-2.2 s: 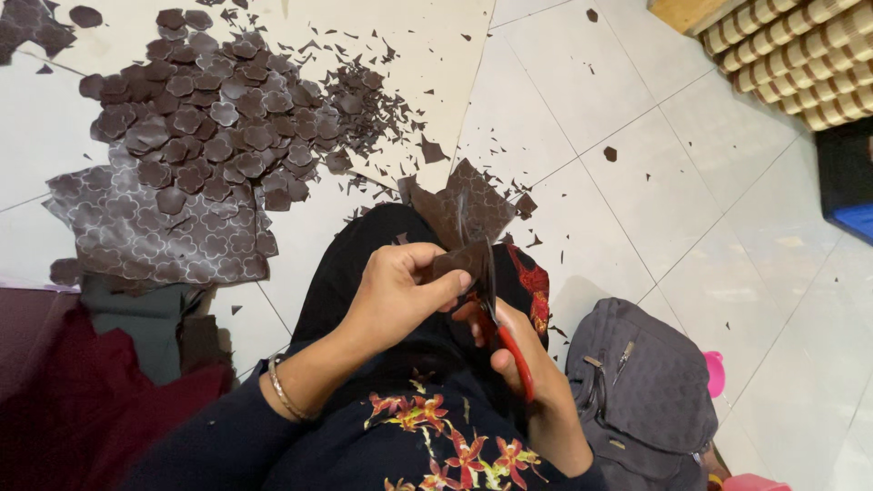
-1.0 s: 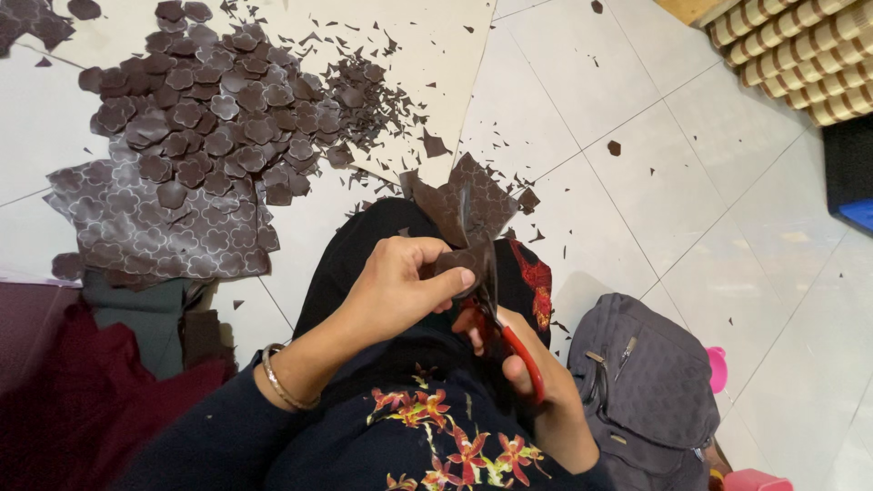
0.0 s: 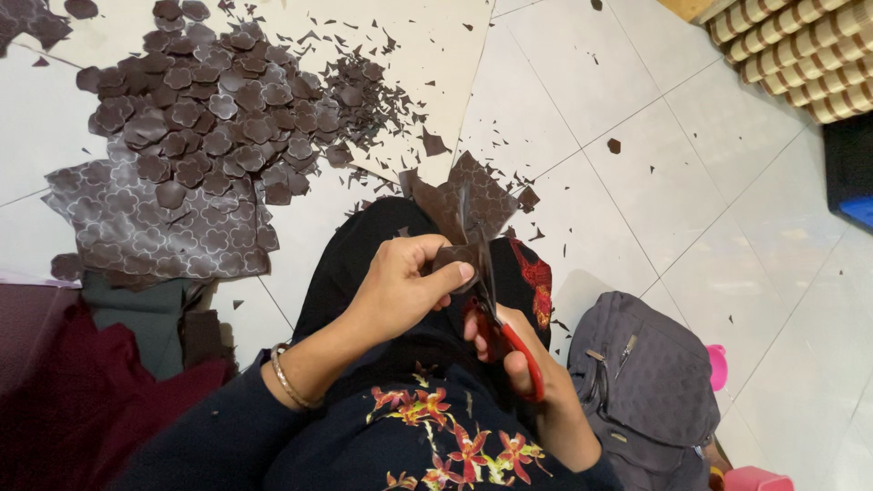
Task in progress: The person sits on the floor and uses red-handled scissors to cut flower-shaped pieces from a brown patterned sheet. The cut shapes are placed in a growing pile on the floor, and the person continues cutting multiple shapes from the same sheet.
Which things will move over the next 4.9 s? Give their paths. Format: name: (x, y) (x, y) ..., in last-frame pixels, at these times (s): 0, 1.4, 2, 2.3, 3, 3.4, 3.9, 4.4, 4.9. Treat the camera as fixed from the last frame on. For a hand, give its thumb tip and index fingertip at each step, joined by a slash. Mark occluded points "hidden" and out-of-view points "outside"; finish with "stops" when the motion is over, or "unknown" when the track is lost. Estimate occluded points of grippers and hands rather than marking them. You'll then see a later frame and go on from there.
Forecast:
red-handled scissors: (492, 311) (501, 307) (502, 306) (501, 303) (527, 288) (528, 286) (529, 287) (532, 287) (493, 198)
small brown flower cutout: (457, 262) (450, 262) (449, 263) (445, 257) (413, 208) (370, 219) hidden hidden hidden
left hand: (467, 267)/(457, 282) (459, 276)/(451, 275) (457, 276)/(441, 273) (452, 267)/(439, 263) (389, 190)/(412, 207) (359, 216)/(369, 217) (265, 140)/(272, 127) outside (411, 237)/(403, 199)
right hand: (526, 360)/(473, 333) (533, 358)/(495, 339) (534, 354)/(495, 341) (529, 344)/(503, 338) (511, 299)/(533, 315) (514, 293)/(533, 307) (514, 292)/(534, 306) (517, 292)/(536, 308) (481, 202)/(470, 218)

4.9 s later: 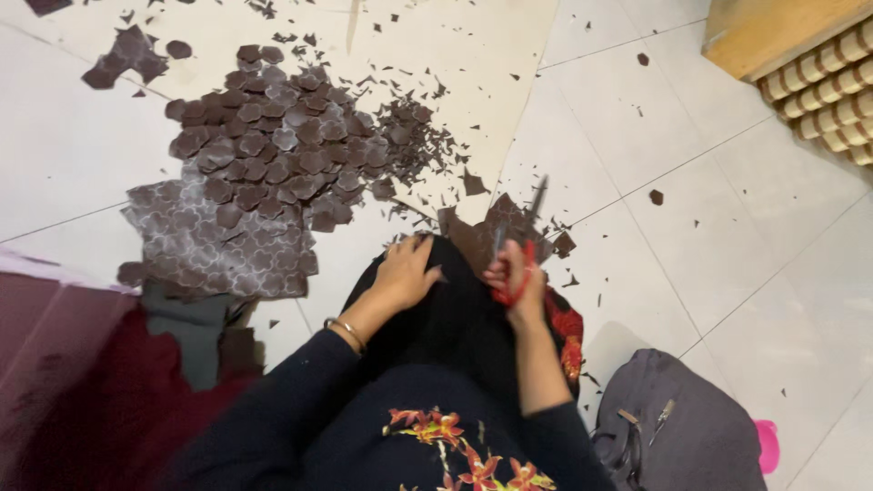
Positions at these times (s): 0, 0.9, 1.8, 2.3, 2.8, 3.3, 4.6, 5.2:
red-handled scissors: (527, 243) (541, 246) (493, 251) (482, 249) (470, 250) (495, 249) (553, 250) (536, 243)
brown flower-patterned sheet: (472, 241) (472, 241) (472, 241) (472, 241) (472, 241) (479, 235) (482, 231) (444, 203)
left hand: (442, 274)/(438, 237) (404, 199)/(401, 172) (401, 164)/(402, 153) (402, 160)/(395, 147) (381, 145)/(361, 123) (410, 179)/(396, 164) (410, 193)/(367, 171) (423, 223)/(427, 215)
right hand: (514, 246)/(502, 260) (512, 245)/(507, 249) (471, 259)/(470, 266) (466, 264)/(470, 270) (457, 265)/(468, 263) (478, 242)/(487, 240) (505, 251)/(526, 244) (489, 251)/(496, 246)

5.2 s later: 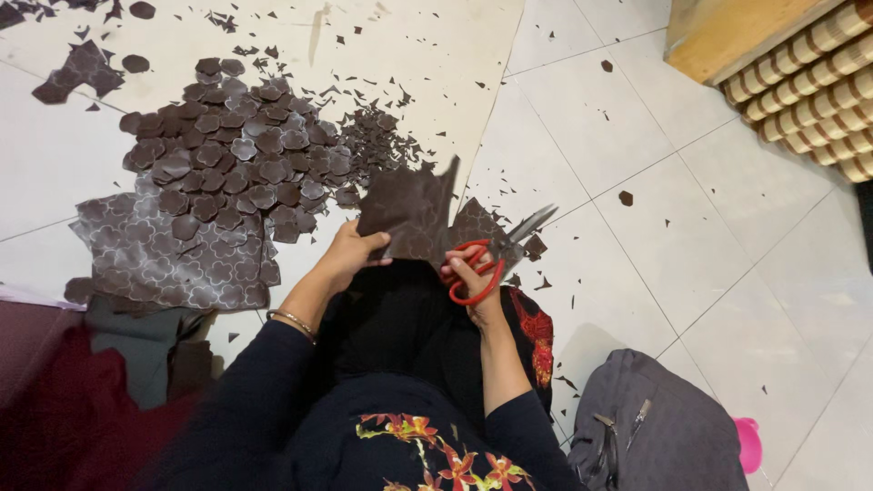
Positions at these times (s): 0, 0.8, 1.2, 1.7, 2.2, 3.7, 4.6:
red-handled scissors: (498, 250) (440, 269) (441, 270) (439, 270) (441, 271) (446, 268) (459, 257)
brown flower-patterned sheet: (408, 214) (399, 182) (399, 187) (403, 195) (404, 203) (409, 230) (401, 229)
left hand: (390, 234)/(394, 226) (382, 213)/(385, 205) (382, 214)/(385, 209) (398, 226)/(388, 208) (399, 236)/(390, 212) (400, 261)/(394, 235) (391, 261)/(393, 246)
right hand: (454, 258)/(461, 254) (437, 284)/(419, 280) (444, 286)/(429, 293) (446, 284)/(426, 293) (447, 281)/(424, 295) (458, 262)/(428, 288) (454, 262)/(440, 276)

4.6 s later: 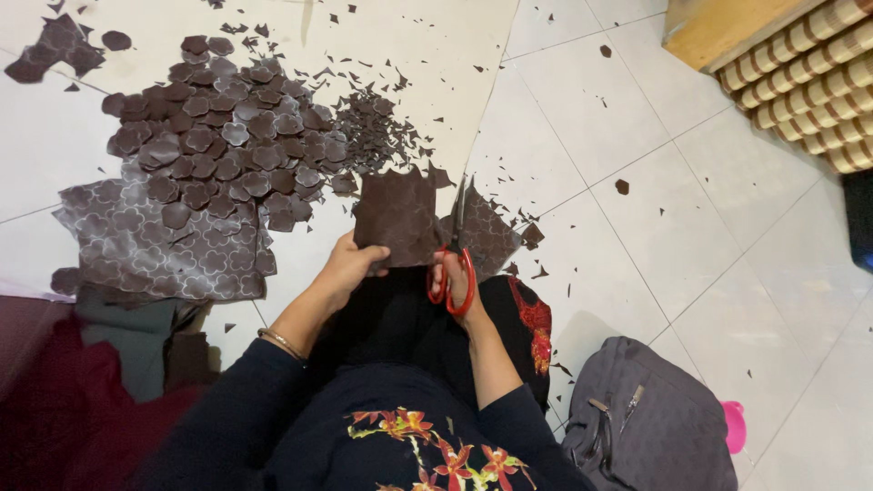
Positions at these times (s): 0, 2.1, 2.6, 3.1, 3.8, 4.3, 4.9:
red-handled scissors: (454, 247) (630, 289) (608, 279) (611, 287) (586, 288) (474, 344) (466, 348)
brown flower-patterned sheet: (397, 218) (520, 281) (504, 294) (505, 305) (457, 305) (412, 228) (424, 245)
right hand: (449, 251)/(435, 266) (604, 292)/(581, 265) (582, 294)/(553, 265) (590, 302)/(561, 277) (537, 298)/(532, 290) (478, 376)/(450, 350) (475, 387)/(442, 360)

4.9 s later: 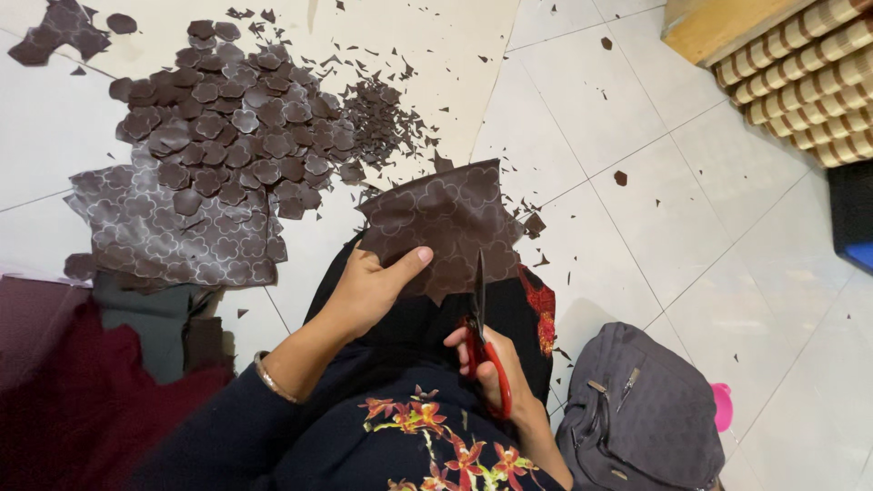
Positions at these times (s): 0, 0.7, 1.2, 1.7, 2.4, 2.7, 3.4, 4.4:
red-handled scissors: (479, 331) (492, 336) (494, 339) (498, 342) (499, 343) (498, 343) (502, 347) (504, 349)
brown flower-patterned sheet: (441, 232) (449, 235) (453, 238) (455, 243) (456, 244) (464, 255) (479, 265) (477, 260)
left hand: (427, 254)/(434, 242) (448, 283)/(444, 242) (449, 288)/(449, 248) (448, 290)/(450, 241) (454, 287)/(455, 240) (460, 287)/(460, 248) (469, 290)/(469, 257) (480, 297)/(479, 261)
right hand: (492, 367)/(453, 343) (512, 383)/(470, 357) (520, 387)/(482, 367) (518, 388)/(488, 372) (526, 389)/(492, 379) (532, 387)/(485, 378) (553, 384)/(484, 384) (529, 376)/(481, 373)

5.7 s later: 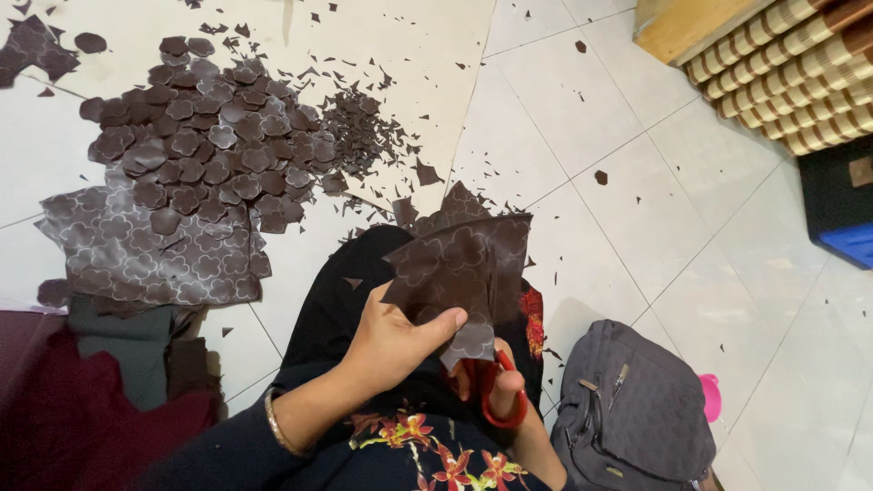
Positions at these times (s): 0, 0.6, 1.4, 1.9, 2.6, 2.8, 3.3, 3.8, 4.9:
red-handled scissors: (494, 355) (499, 354) (489, 347) (489, 352) (484, 353) (484, 352) (475, 345) (438, 323) (423, 318)
brown flower-patterned sheet: (458, 281) (466, 291) (459, 297) (459, 301) (456, 306) (455, 305) (429, 313) (396, 304) (383, 315)
left hand: (461, 315)/(461, 286) (465, 325)/(466, 293) (452, 277)/(444, 251) (462, 274)/(448, 272) (459, 280)/(449, 280) (457, 281)/(449, 281) (442, 277)/(433, 270) (405, 265)/(400, 265) (397, 275)/(390, 273)
right hand: (524, 383)/(458, 372) (533, 381)/(465, 372) (539, 387)/(463, 377) (523, 385)/(462, 378) (533, 394)/(465, 383) (480, 365)/(467, 380) (519, 377)/(466, 381) (467, 327)/(441, 361) (435, 317)/(425, 358)

